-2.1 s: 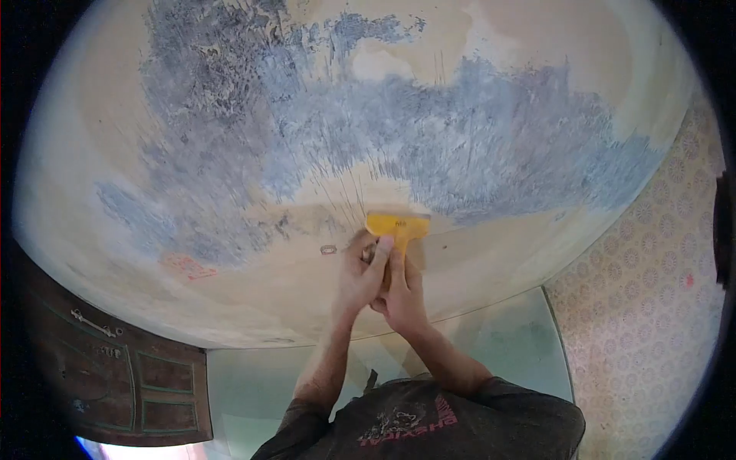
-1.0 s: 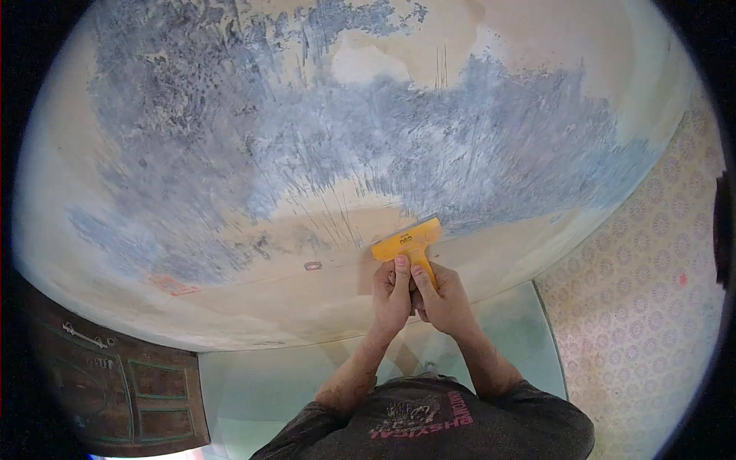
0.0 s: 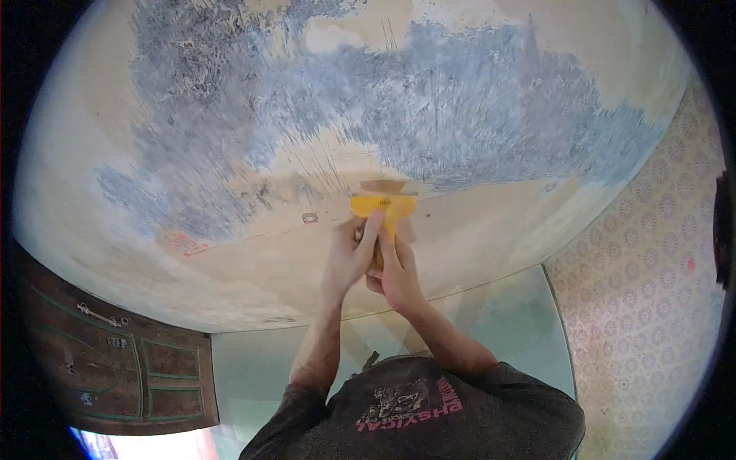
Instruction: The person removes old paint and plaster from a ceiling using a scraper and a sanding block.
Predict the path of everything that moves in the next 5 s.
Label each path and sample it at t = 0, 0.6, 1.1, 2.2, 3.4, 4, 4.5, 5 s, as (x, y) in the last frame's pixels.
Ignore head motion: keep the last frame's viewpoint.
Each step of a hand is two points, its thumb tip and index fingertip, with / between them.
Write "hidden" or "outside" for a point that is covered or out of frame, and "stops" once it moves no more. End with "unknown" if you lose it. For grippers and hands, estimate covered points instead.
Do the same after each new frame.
yellow paint scraper: (385, 212) (398, 198) (390, 173) (351, 203) (396, 189) (413, 257) (407, 209) (401, 192)
left hand: (377, 220)/(379, 229) (388, 204)/(404, 223) (375, 179)/(382, 194) (335, 203)/(347, 216) (381, 193)/(394, 214) (407, 269)/(408, 281) (393, 224)/(410, 233) (384, 194)/(404, 215)
right hand: (389, 228)/(371, 239) (401, 216)/(397, 220) (390, 188)/(378, 211) (350, 216)/(341, 234) (398, 202)/(393, 227) (420, 266)/(419, 278) (413, 226)/(406, 238) (403, 204)/(391, 209)

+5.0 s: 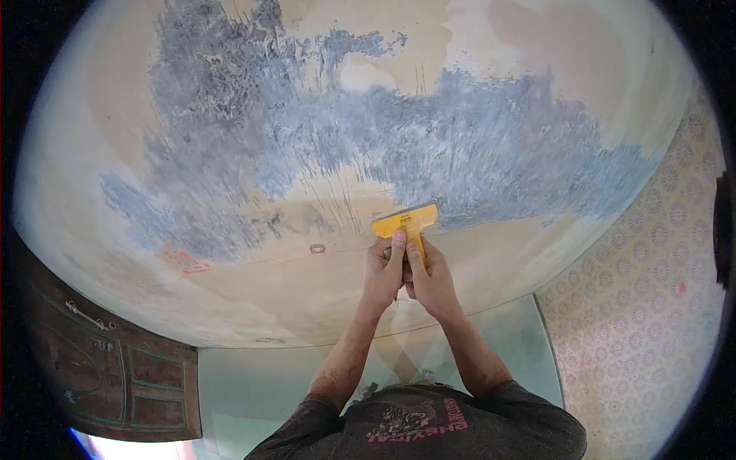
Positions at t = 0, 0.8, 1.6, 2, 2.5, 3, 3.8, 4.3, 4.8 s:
yellow paint scraper: (411, 229) (420, 242) (430, 194) (410, 257) (395, 246) (396, 246) (398, 243) (394, 241) (402, 246)
left hand: (394, 230)/(411, 251) (409, 247)/(422, 265) (426, 199)/(420, 210) (404, 267)/(417, 283) (385, 252)/(396, 265) (387, 254)/(397, 266) (389, 249)/(398, 264) (383, 246)/(389, 254) (394, 258)/(405, 272)
right hand: (413, 241)/(400, 245) (429, 253)/(412, 259) (434, 210)/(410, 225) (420, 264)/(415, 283) (396, 251)/(386, 274) (398, 252)/(390, 274) (398, 248)/(392, 258) (389, 249)/(380, 256) (406, 257)/(406, 272)

